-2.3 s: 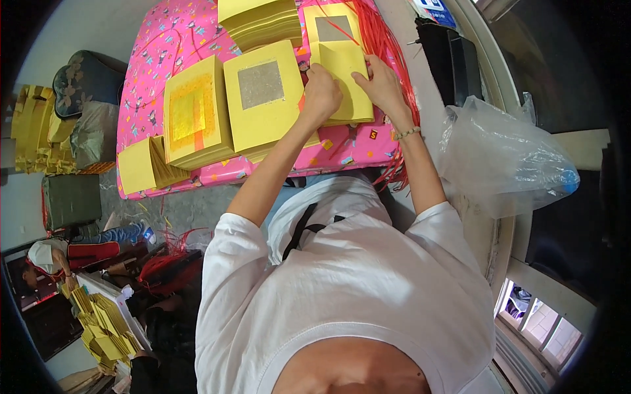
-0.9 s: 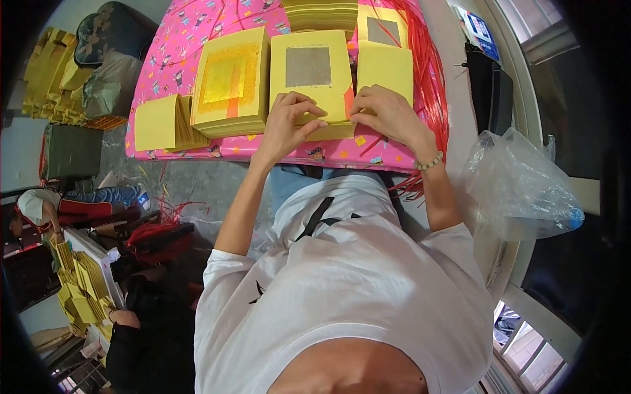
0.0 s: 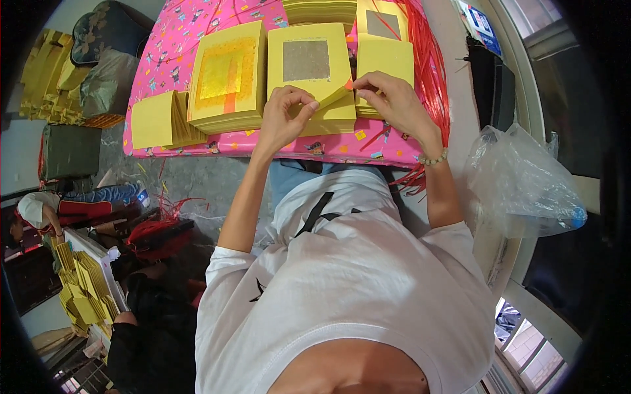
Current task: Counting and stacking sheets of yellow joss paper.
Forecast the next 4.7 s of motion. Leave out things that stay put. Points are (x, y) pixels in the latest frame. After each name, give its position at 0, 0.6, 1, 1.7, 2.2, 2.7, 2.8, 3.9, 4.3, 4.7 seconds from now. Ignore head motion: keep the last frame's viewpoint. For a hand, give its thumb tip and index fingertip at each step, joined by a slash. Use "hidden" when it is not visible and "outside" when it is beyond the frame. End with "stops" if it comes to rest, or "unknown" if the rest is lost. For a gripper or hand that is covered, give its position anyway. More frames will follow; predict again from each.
left hand: (315, 106)/(311, 106) (308, 100)/(307, 102) (309, 86)/(312, 95) (320, 97)/(321, 98) stops
right hand: (363, 91)/(359, 85) (341, 98)/(339, 80) (331, 100)/(326, 80) (323, 109)/(335, 74) stops

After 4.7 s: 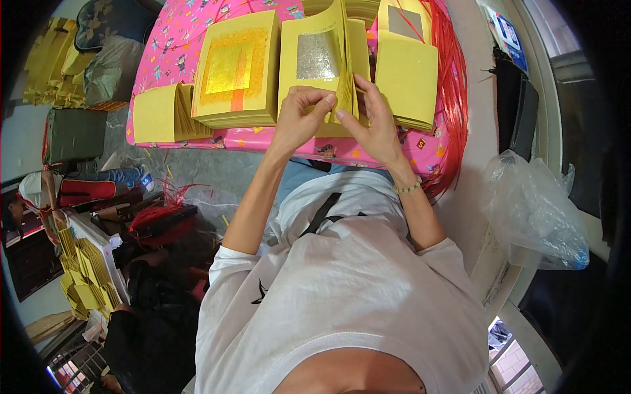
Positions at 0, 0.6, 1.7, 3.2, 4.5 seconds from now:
left hand: (332, 100)/(332, 99) (330, 100)/(331, 100) (341, 105)/(337, 104) (346, 104)/(337, 105) (339, 97)/(335, 105)
right hand: (339, 113)/(353, 75) (339, 113)/(353, 76) (339, 116)/(353, 79) (339, 117)/(353, 79) (336, 111)/(348, 59)

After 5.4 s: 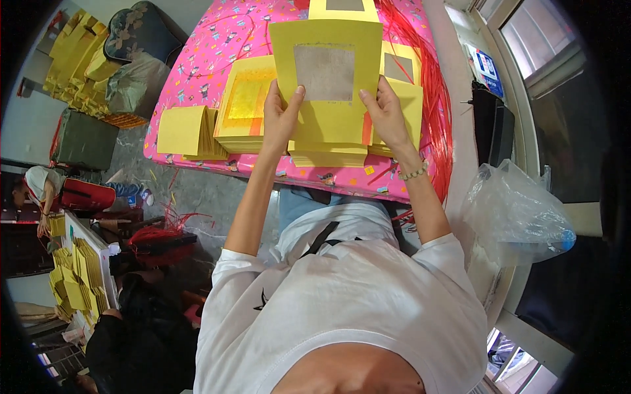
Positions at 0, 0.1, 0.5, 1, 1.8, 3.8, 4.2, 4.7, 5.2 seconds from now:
bunch of yellow silver-foil joss paper sheets: (325, 79) (325, 77) (321, 100) (331, 115) (340, 111) (358, 112) (356, 125) (347, 135) (338, 126)
left hand: (303, 89)/(296, 77) (302, 89)/(298, 78) (298, 101)/(298, 94) (308, 126)/(310, 116) (331, 123)/(328, 98) (344, 109)/(344, 92) (340, 120)/(339, 101) (333, 125)/(333, 110) (327, 120)/(329, 108)
right hand: (361, 91)/(358, 77) (361, 90)/(357, 76) (362, 101)/(355, 81) (364, 131)/(357, 113) (371, 116)/(374, 93) (370, 112)/(371, 92) (380, 103)/(371, 99) (368, 122)/(360, 121) (356, 142)/(351, 139)

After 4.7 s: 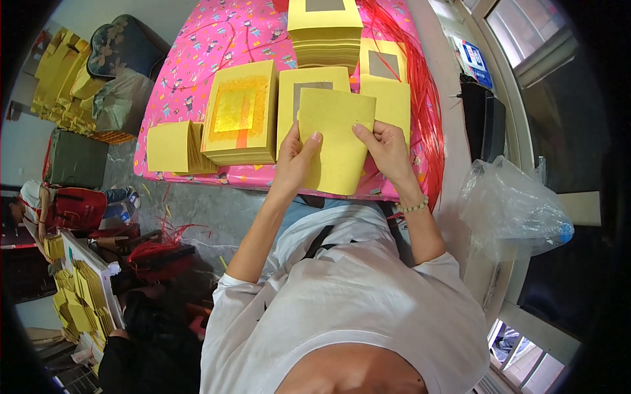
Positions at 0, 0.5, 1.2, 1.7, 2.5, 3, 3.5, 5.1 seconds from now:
bunch of yellow silver-foil joss paper sheets: (335, 140) (326, 132) (362, 110) (386, 108) (385, 114) hidden hidden hidden
stack of folded yellow joss paper: (391, 108) (391, 108) (391, 108) (391, 108) (392, 117) (399, 112) (346, 102) (313, 108)
left hand: (320, 132)/(320, 115) (314, 126)/(315, 114) (345, 106)/(343, 92) (376, 101)/(361, 91) (375, 113)/(362, 100) (375, 108)/(363, 95) (317, 94)/(301, 82) (301, 101)/(286, 83)
right hand: (357, 126)/(349, 125) (345, 146)/(340, 143) (382, 145)/(379, 145) (404, 125)/(410, 128) (394, 132)/(393, 134) (398, 127)/(409, 123) (364, 109)/(354, 107) unknown

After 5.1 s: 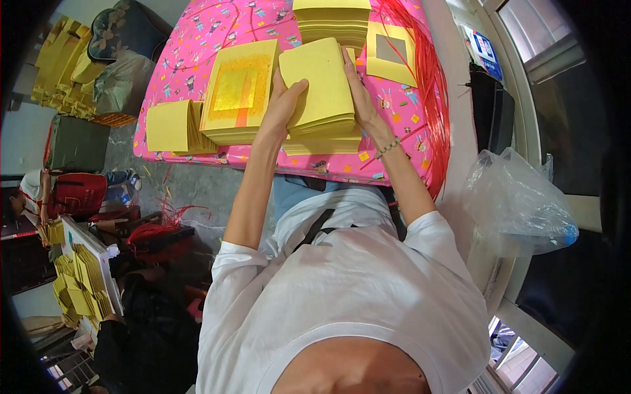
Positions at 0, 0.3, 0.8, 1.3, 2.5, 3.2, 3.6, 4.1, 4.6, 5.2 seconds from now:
stack of folded yellow joss paper: (317, 87) (314, 87) (307, 93) (301, 89) (295, 89) stops
stack of folded yellow joss paper: (176, 127) (176, 127) (176, 127) (176, 127) (191, 123) (180, 155) (164, 119) (210, 83) (207, 79) (205, 80)
left hand: (305, 80)/(290, 62) (305, 80)/(286, 61) (301, 83)/(267, 54) (170, 144)/(156, 145) (183, 144)/(195, 148) (179, 163)/(180, 157) (174, 133)/(154, 121) (227, 107)/(194, 87) (227, 103)/(198, 84) (227, 105)/(204, 84)

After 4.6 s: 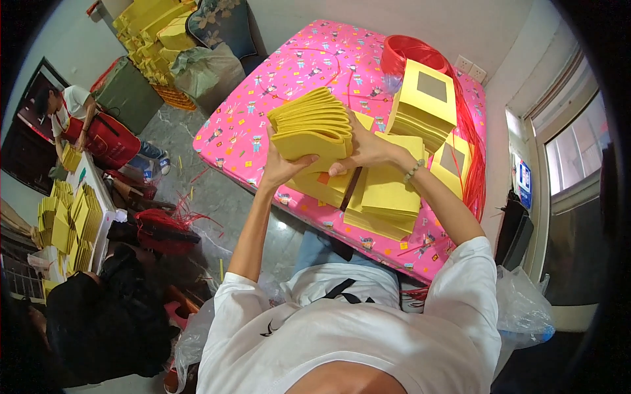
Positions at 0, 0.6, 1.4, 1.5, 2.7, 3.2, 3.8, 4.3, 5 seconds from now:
left hand: (318, 156)/(297, 124) (316, 157)/(302, 127) (318, 163)/(307, 134) (317, 166)/(305, 132) (325, 160)/(314, 127) (324, 160)/(315, 131) (325, 159)/(319, 137) stops
right hand: (333, 172)/(330, 102) (322, 162)/(341, 90) (339, 147)/(341, 128) (341, 148)/(343, 133) (328, 161)/(348, 112) (331, 165)/(347, 100) (347, 164)/(353, 96) (353, 171)/(357, 105) (359, 180)/(369, 115)

